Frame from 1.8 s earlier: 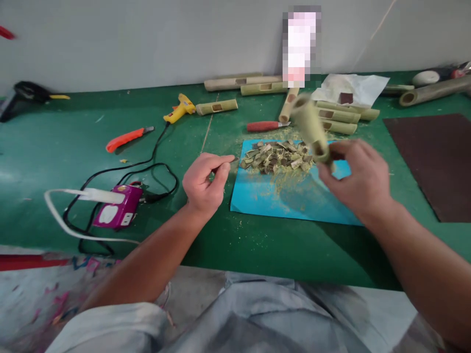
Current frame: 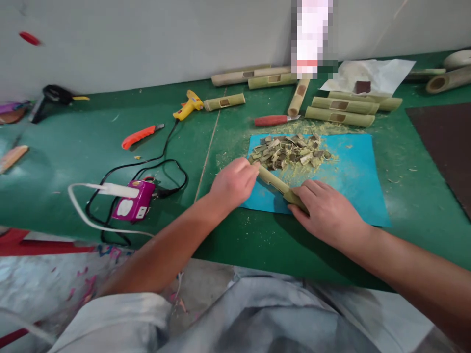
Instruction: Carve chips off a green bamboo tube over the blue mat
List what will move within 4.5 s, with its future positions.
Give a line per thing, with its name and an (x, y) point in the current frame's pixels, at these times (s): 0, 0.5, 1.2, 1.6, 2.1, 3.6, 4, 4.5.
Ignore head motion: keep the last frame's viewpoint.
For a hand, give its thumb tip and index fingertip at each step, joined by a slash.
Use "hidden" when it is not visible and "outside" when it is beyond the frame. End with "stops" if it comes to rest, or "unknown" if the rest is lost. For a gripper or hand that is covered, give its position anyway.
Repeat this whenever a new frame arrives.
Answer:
left hand: (265, 179)/(267, 175) (266, 182)/(270, 175) (264, 180)/(268, 174) (262, 179)/(266, 172) (261, 176)/(266, 170) (258, 171)/(260, 166) (259, 172)/(264, 167) (257, 168)/(262, 166)

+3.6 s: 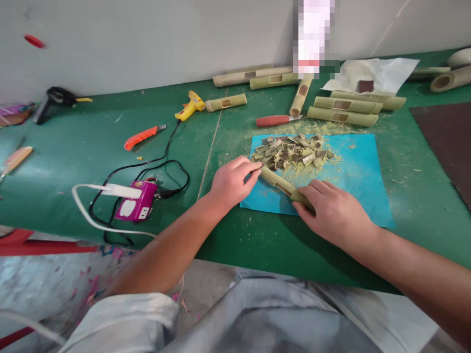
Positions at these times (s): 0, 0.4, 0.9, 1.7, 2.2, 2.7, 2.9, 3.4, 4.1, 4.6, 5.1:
left hand: (260, 171)/(263, 166) (261, 172)/(266, 167) (259, 168)/(265, 166) (261, 170)/(265, 165) (260, 170)/(264, 164) (269, 178)/(272, 172) (271, 179)/(274, 172) (272, 182)/(277, 175) (265, 175)/(268, 168) stops

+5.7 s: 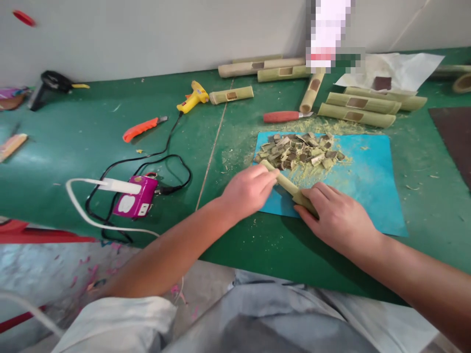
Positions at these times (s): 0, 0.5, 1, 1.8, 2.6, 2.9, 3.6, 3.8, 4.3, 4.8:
left hand: (271, 178)/(274, 170) (263, 167)/(269, 162) (265, 171)/(269, 166) (267, 176)/(271, 172) (270, 178)/(273, 174) (285, 193)/(289, 187) (281, 185)/(284, 179) (271, 173)/(273, 171) (275, 183)/(277, 177) (272, 181)/(275, 175)
right hand: (298, 204)/(304, 203) (305, 204)/(300, 194) (303, 205)/(297, 191) (305, 205)/(296, 192) (303, 206)/(302, 200) stops

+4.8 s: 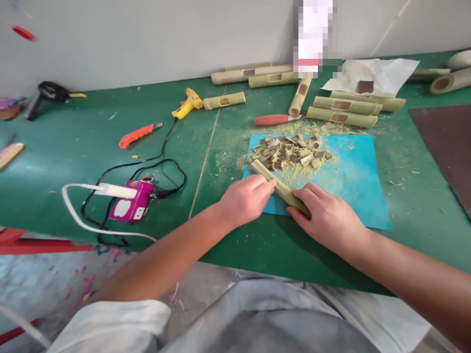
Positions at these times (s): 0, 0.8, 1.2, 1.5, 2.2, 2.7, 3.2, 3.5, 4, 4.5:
left hand: (263, 180)/(266, 175) (262, 178)/(265, 174) (266, 184)/(268, 179) (265, 181)/(267, 179) (267, 181)/(270, 177) (269, 185)/(273, 181) (271, 190)/(273, 187) (255, 170)/(258, 167) (274, 190)/(276, 186) (283, 201)/(285, 197)
right hand: (292, 206)/(293, 200) (292, 206)/(294, 203) (292, 206)/(294, 202) (292, 206)/(294, 203) (293, 206)/(296, 203) (292, 207)/(295, 203) (292, 207)/(295, 203) (293, 207)/(293, 200) (297, 209)/(302, 210) (298, 208)/(302, 211)

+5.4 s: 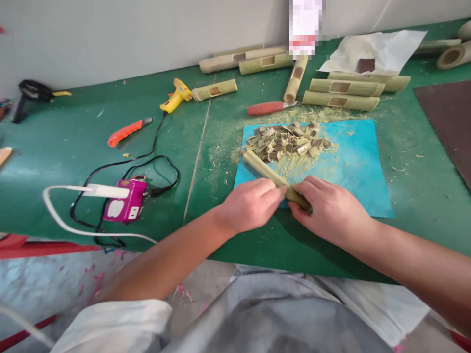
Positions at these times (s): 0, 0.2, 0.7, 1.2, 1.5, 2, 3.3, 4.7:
left hand: (276, 190)/(279, 184) (271, 184)/(274, 177) (266, 178)/(269, 173) (251, 160)/(253, 158) stops

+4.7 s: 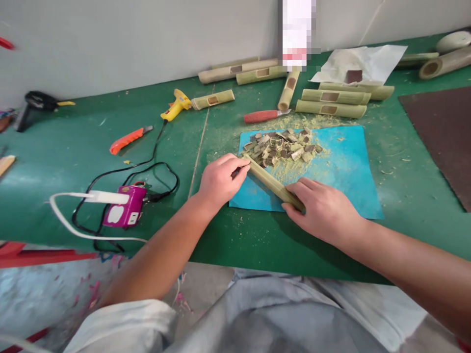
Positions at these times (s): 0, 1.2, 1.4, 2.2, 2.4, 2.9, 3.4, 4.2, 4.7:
green bamboo tube with a cut slot: (272, 183) (271, 184) (271, 184) (271, 183) (272, 182) (273, 183) (273, 185) (265, 170) (270, 162)
small dark piece of sandpaper: (238, 172) hidden hidden hidden hidden hidden hidden (248, 178) (255, 171)
left hand: (248, 166)/(250, 164) (247, 169)/(248, 166) (248, 171)/(251, 167) (257, 182)/(262, 176) (261, 185)/(265, 179) (269, 188)/(271, 186) (279, 202)/(283, 197) (258, 171)/(261, 166) (264, 167)/(268, 160)
right hand: (290, 202)/(290, 197) (288, 203)/(290, 199) (287, 203)/(289, 197) (287, 204)/(290, 199) (288, 205)/(291, 201) (289, 205)/(293, 201) (292, 206)/(300, 209) (283, 189)/(285, 190) (289, 183)/(291, 185)

